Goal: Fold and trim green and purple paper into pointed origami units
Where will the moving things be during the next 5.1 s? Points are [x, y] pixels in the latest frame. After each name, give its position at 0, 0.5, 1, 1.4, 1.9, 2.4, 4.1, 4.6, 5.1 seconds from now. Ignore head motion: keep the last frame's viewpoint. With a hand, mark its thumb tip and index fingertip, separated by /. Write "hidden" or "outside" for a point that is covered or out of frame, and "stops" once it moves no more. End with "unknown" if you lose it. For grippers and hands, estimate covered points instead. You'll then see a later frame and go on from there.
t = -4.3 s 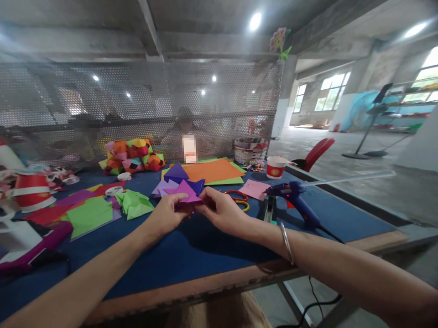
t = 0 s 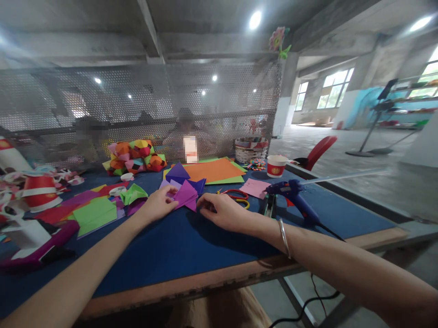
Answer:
creased purple paper square: [185, 194] [185, 193] [176, 193] [179, 195] [179, 188] [182, 187] [178, 189] [172, 190] [174, 193]
left hand: [181, 200]/[179, 193] [182, 198]/[180, 191] [182, 193]/[180, 188] [178, 187]/[176, 185] [170, 182]/[168, 181] [172, 183]/[172, 182] [181, 183]/[182, 179] [178, 181]/[179, 181] [175, 182]/[177, 182]
right hand: [203, 211]/[195, 211] [201, 209]/[195, 208] [188, 174]/[187, 170] [190, 182]/[194, 178] [188, 182]/[192, 180] [188, 181]/[193, 179] [184, 176]/[186, 177] [188, 184]/[185, 180] [193, 185]/[183, 179]

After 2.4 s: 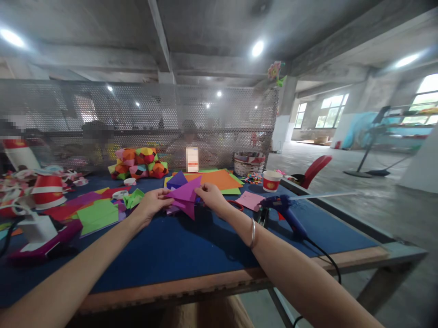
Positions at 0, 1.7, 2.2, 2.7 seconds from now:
left hand: [174, 190]/[173, 189] [182, 191]/[183, 187] [179, 188]/[180, 188] [177, 190]/[178, 190]
right hand: [189, 189]/[193, 188] [185, 185]/[187, 186] stops

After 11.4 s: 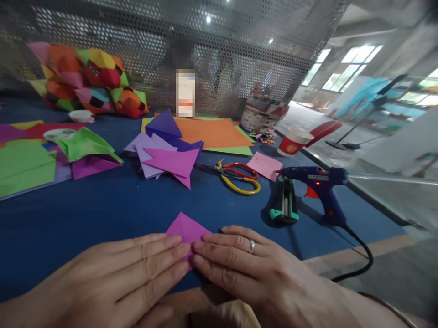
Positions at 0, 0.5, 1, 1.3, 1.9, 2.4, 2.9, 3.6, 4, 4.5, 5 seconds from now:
creased purple paper square: [187, 233] [179, 248] [175, 251] [166, 265] [178, 234] [175, 235] [164, 246] [173, 239] [176, 236] [157, 262] [177, 239]
red and yellow scissors: [234, 175] [234, 175] [234, 175] [234, 175] [224, 176] [232, 165] [183, 243] [208, 202] [225, 186] [160, 242] [234, 188]
right hand: [221, 287]/[188, 261] [240, 268]/[190, 267] [240, 265]/[187, 268] [219, 277]/[185, 268] [232, 182]/[213, 173] [226, 174]/[219, 159] [126, 225]/[166, 215] [161, 187]/[193, 194] [186, 173]/[216, 183] [103, 224]/[155, 235] [197, 174]/[218, 183]

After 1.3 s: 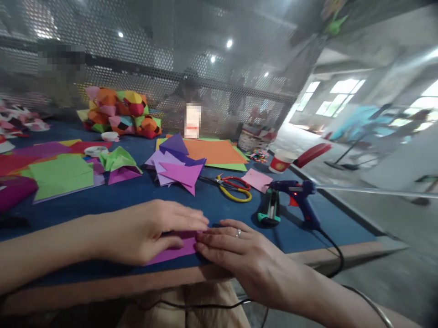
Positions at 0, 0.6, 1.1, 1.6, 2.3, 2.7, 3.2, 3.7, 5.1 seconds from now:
creased purple paper square: [179, 246] [187, 230] [184, 229] [175, 238] [182, 233] [185, 232] [171, 248] [186, 232] [169, 250]
red and yellow scissors: [231, 186] [224, 185] [229, 177] [196, 214] [210, 197] [222, 189] [182, 213] [228, 191] [159, 220]
left hand: [186, 234]/[212, 233] [181, 230]/[197, 222] [181, 228]/[199, 221] [177, 228]/[194, 237] [176, 245]/[196, 226] [178, 244]/[196, 221] [176, 240]/[189, 244] [177, 243]/[195, 215] [172, 224]/[179, 234]
right hand: [218, 258]/[192, 251] [230, 191]/[215, 183] [225, 184]/[220, 173] [165, 204]/[182, 208] [181, 187]/[200, 196] [197, 180]/[217, 189] [149, 205]/[175, 219] [204, 181]/[219, 189] [151, 198]/[172, 232]

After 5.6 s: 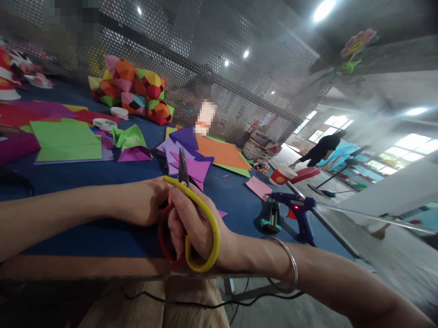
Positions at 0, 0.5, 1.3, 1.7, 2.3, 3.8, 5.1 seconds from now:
creased purple paper square: hidden hidden [190, 222] [191, 219] [186, 216] [190, 187] [189, 217]
red and yellow scissors: [187, 209] [188, 209] [243, 191] [224, 190] [240, 195] stops
right hand: [152, 188]/[166, 209] [162, 187]/[177, 219] [228, 184]/[236, 192] [217, 195]/[213, 189] [199, 198]/[195, 198] [221, 197]/[212, 202] [201, 241]/[191, 228]

